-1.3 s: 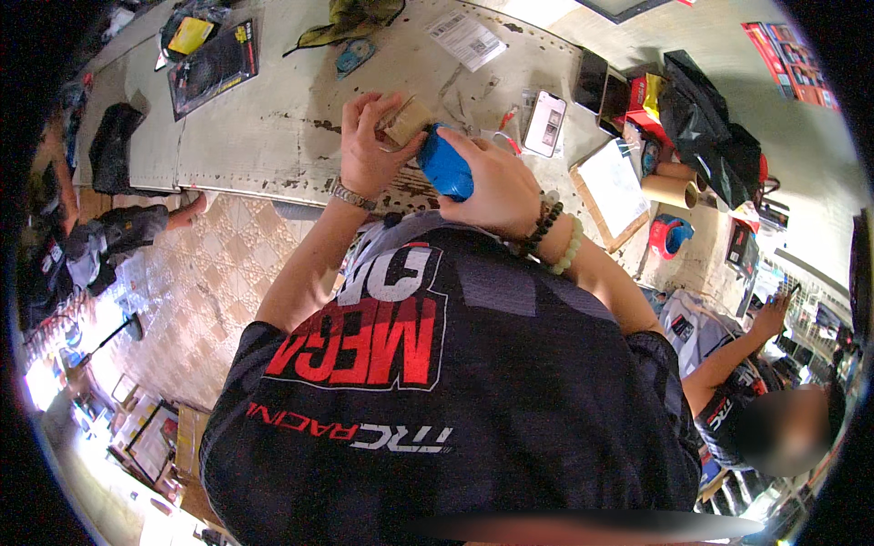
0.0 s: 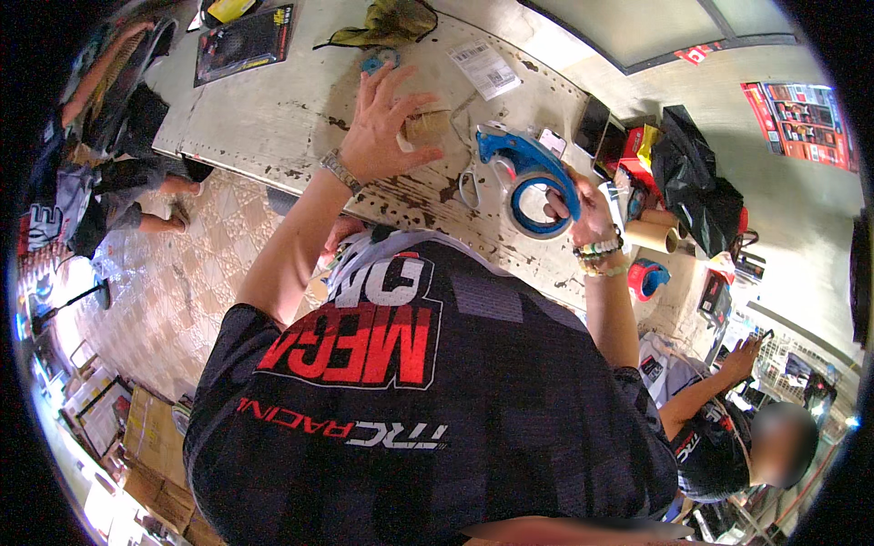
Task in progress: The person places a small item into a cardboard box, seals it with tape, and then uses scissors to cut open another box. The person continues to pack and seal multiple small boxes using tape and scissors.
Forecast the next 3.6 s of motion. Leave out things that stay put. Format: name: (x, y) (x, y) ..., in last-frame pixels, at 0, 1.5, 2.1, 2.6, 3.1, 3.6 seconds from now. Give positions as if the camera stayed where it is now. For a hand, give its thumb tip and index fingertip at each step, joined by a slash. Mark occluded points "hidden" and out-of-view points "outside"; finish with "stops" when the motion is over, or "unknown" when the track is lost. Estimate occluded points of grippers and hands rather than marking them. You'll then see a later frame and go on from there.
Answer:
small brown cardboard box: (427, 130) (427, 130) (440, 129) (412, 131) (375, 146) (372, 133)
large blue tape dispenser: (530, 182) (492, 113) (496, 143) (517, 203) (542, 244) (555, 228)
left hand: (435, 143)/(436, 90) (397, 119)/(370, 87) (442, 165)/(449, 109) (389, 125)/(391, 108) (339, 143)/(328, 123) (366, 148)/(337, 131)
right hand: (577, 171)/(549, 165) (505, 108)/(489, 93) (501, 145)/(493, 129) (515, 215)/(524, 193) (525, 256)/(548, 242) (390, 122)/(399, 92)

